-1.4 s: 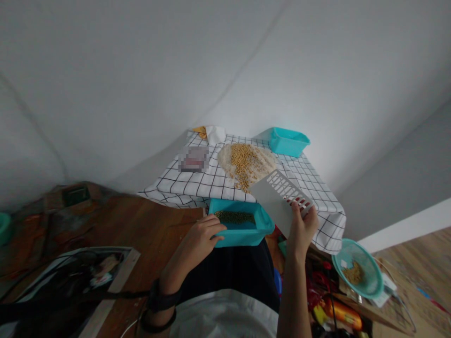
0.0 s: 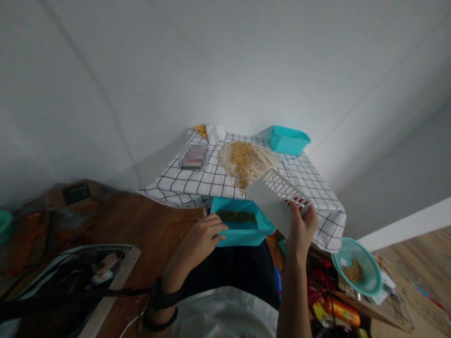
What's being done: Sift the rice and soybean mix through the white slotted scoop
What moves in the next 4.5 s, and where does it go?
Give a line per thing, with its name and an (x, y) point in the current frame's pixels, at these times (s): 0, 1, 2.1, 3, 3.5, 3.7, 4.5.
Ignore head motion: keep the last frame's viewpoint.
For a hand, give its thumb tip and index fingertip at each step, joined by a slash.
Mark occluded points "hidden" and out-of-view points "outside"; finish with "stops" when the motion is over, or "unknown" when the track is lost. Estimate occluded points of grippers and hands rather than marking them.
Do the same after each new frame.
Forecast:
white slotted scoop: (277, 200) (274, 201) (275, 200) (271, 197) (269, 196) (266, 195) (274, 197)
right hand: (295, 202)/(295, 202) (293, 203)/(293, 201) (292, 201)/(292, 202) (289, 200)/(290, 201) (287, 200)/(287, 200) (284, 200)/(284, 200) (289, 200)/(289, 202)

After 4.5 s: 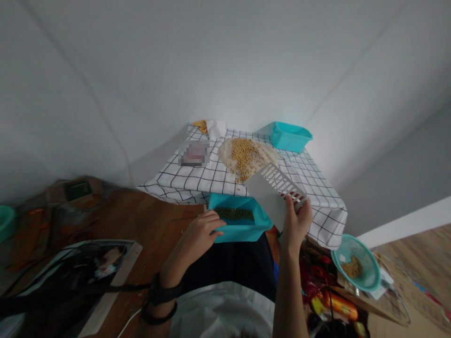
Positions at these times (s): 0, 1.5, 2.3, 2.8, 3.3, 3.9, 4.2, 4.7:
white slotted scoop: (275, 193) (273, 192) (264, 191) (259, 200) (284, 193) (272, 177) stops
right hand: (291, 197)/(291, 199) (289, 196)/(289, 196) (279, 196)/(278, 199) (277, 204)/(277, 207) (304, 200)/(302, 201) (287, 177)/(285, 177) stops

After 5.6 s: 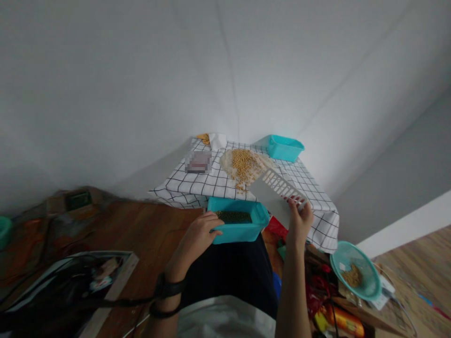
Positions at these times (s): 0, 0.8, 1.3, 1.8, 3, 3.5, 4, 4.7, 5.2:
white slotted scoop: (277, 195) (265, 196) (275, 199) (274, 200) (272, 196) (270, 195) (265, 193) (264, 196) (260, 193)
right hand: (291, 200)/(291, 201) (278, 199)/(279, 201) (290, 202)/(290, 203) (288, 202)/(288, 204) (287, 200)/(287, 202) (284, 199)/(284, 201) (279, 196)/(280, 200) (278, 197)/(279, 204) (274, 194)/(275, 200)

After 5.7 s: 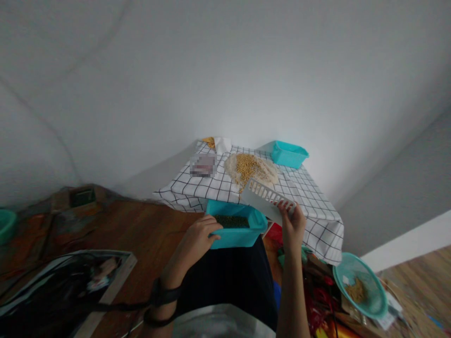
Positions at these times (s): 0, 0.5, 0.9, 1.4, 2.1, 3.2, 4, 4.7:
white slotted scoop: (267, 202) (271, 203) (258, 195) (270, 184) (267, 188) (273, 197) (279, 207) (277, 205)
right hand: (280, 205)/(281, 209) (285, 207)/(285, 209) (271, 196)/(270, 202) (284, 188)/(282, 192) (279, 191)/(277, 194) (287, 202)/(286, 206) (294, 212)/(294, 213) (292, 209)/(293, 211)

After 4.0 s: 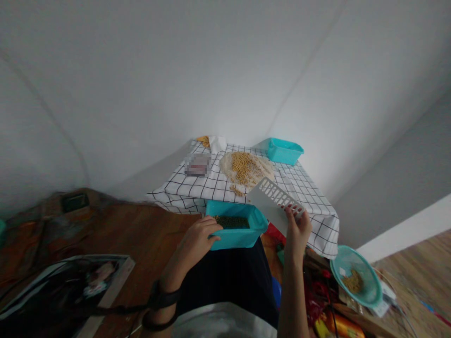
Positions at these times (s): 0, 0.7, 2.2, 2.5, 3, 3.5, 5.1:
white slotted scoop: (274, 204) (273, 201) (271, 204) (269, 202) (267, 199) (266, 198) (254, 189)
right hand: (289, 208)/(289, 209) (288, 205)/(288, 206) (287, 207)/(287, 208) (284, 205)/(285, 206) (282, 200)/(283, 205) (280, 201)/(281, 203) (268, 190)/(269, 191)

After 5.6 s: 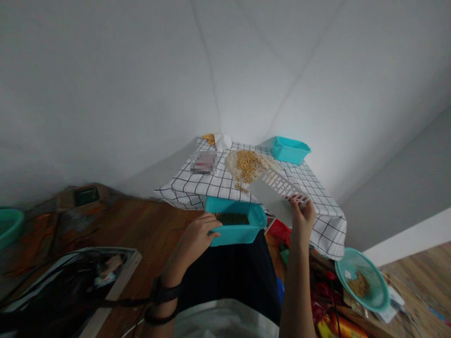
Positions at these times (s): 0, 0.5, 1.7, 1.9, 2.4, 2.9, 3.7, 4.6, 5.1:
white slotted scoop: (278, 193) (273, 192) (269, 190) (267, 190) (266, 192) (272, 196) (269, 197) (272, 195) (268, 193)
right hand: (293, 199)/(294, 201) (288, 196)/(288, 199) (284, 193)/(283, 196) (282, 193)/(282, 196) (281, 195)/(281, 196) (286, 200)/(287, 204) (285, 200)/(286, 205) (286, 197)/(287, 201) (282, 196)/(282, 200)

